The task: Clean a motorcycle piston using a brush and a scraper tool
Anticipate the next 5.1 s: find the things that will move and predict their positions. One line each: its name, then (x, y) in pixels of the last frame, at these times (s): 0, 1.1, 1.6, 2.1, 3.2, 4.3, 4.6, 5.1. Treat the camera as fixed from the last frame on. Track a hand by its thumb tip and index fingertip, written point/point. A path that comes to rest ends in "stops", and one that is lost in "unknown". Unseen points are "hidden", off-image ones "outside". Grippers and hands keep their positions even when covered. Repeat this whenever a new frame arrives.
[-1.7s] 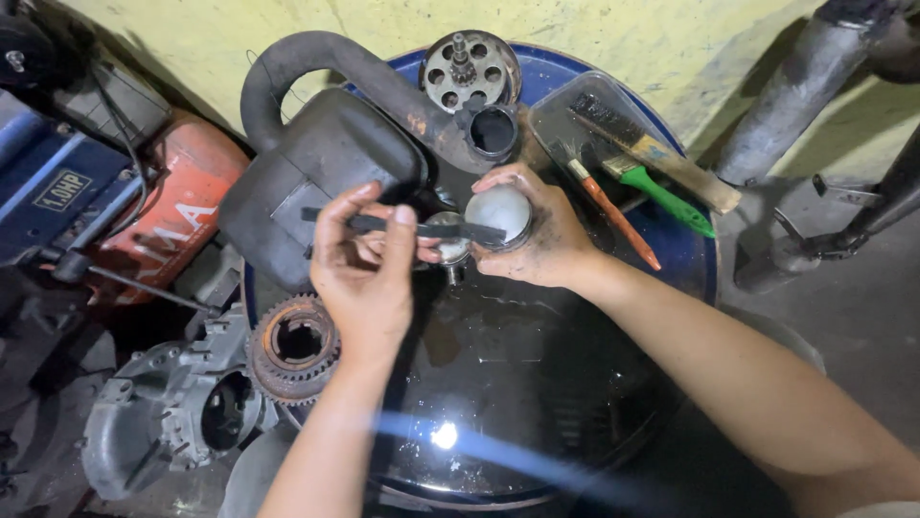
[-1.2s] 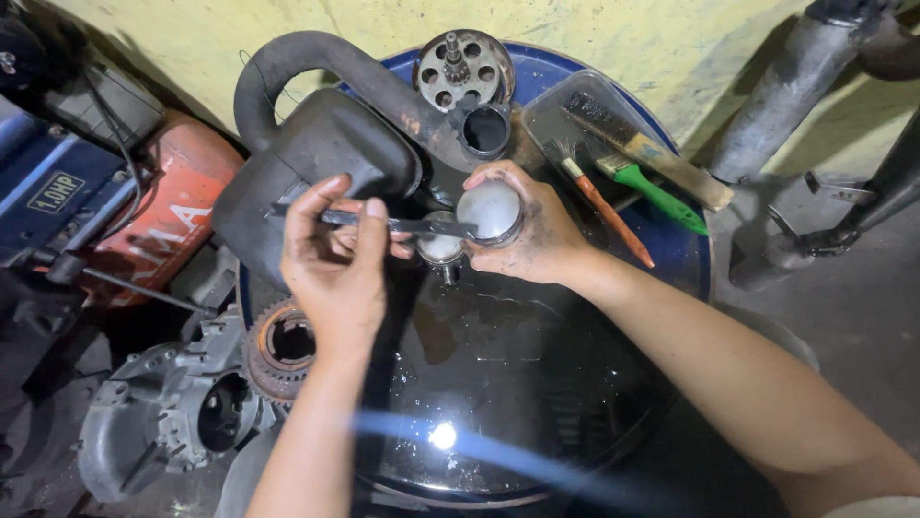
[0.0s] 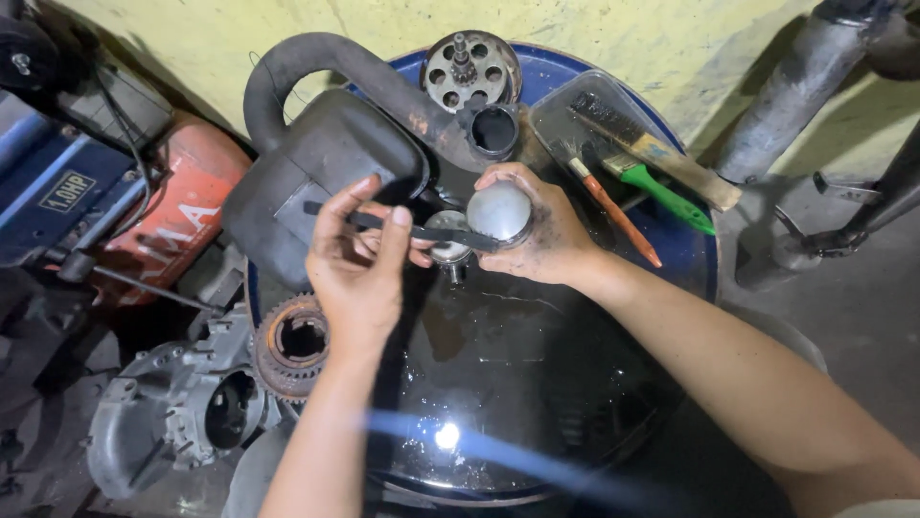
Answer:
flat black scraper blade: (401, 226) (395, 224) (385, 221) (408, 226) (377, 221) (389, 217) (379, 215) (408, 228)
left hand: (398, 212)/(370, 183) (392, 212)/(361, 181) (382, 206)/(354, 177) (403, 214)/(374, 183) (378, 206)/(346, 178) (390, 204)/(356, 171) (377, 202)/(343, 170) (407, 215)/(377, 180)

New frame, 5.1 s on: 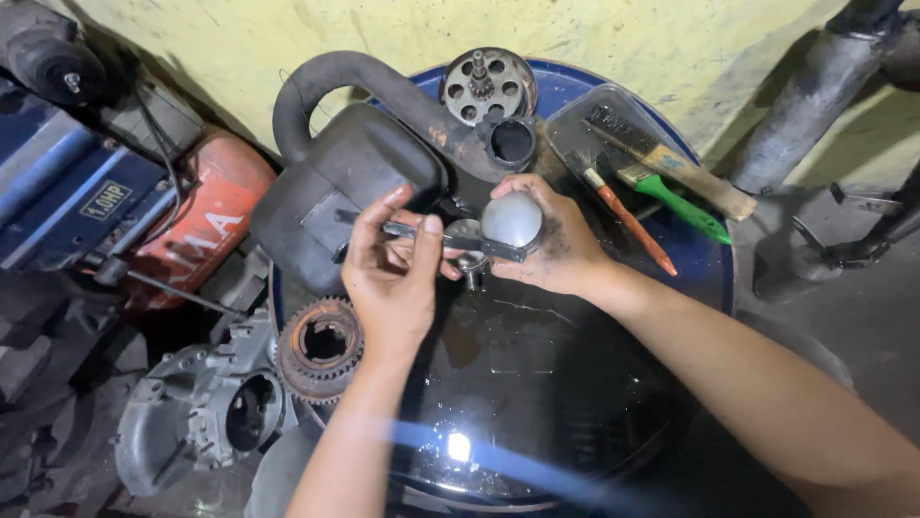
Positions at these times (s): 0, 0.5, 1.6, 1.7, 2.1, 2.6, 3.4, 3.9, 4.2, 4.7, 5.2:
flat black scraper blade: (430, 236) (417, 232) (421, 229) (408, 225) (430, 235) (405, 223) (423, 230) (408, 222) (407, 222) (435, 233) (431, 234)
left hand: (430, 223)/(401, 190) (411, 217)/(384, 188) (418, 215)/(390, 187) (404, 213)/(379, 185) (427, 221)/(401, 193) (400, 209)/(373, 182) (418, 217)/(396, 191) (402, 207)/(379, 182) (399, 210)/(377, 185) (430, 220)/(407, 192) (423, 221)/(403, 195)

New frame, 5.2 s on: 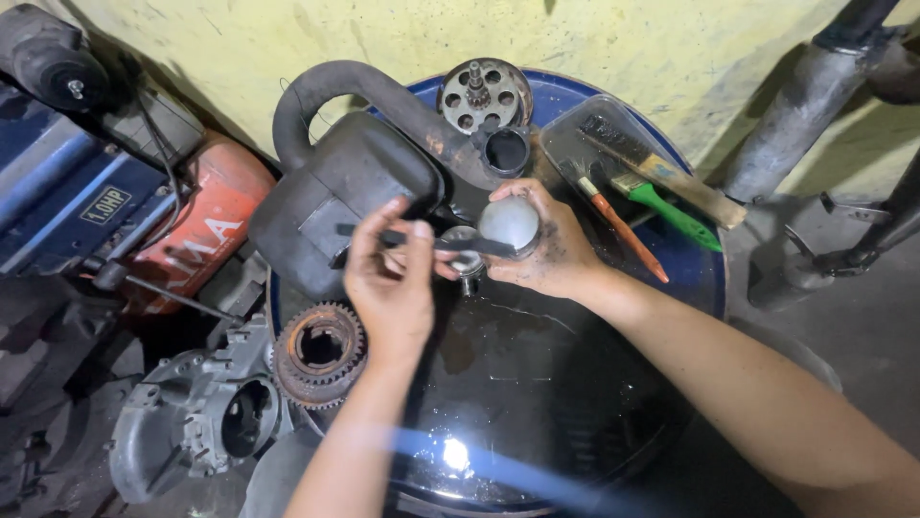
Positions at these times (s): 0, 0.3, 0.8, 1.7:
flat black scraper blade: (425, 240) (420, 239) (405, 233) (406, 237)
left hand: (418, 228)/(398, 202) (413, 227)/(394, 204) (397, 222)/(377, 201) (398, 225)/(374, 211)
right hand: (485, 259)/(492, 192) (484, 256)/(493, 190) (481, 260)/(492, 197) (482, 292)/(502, 206)

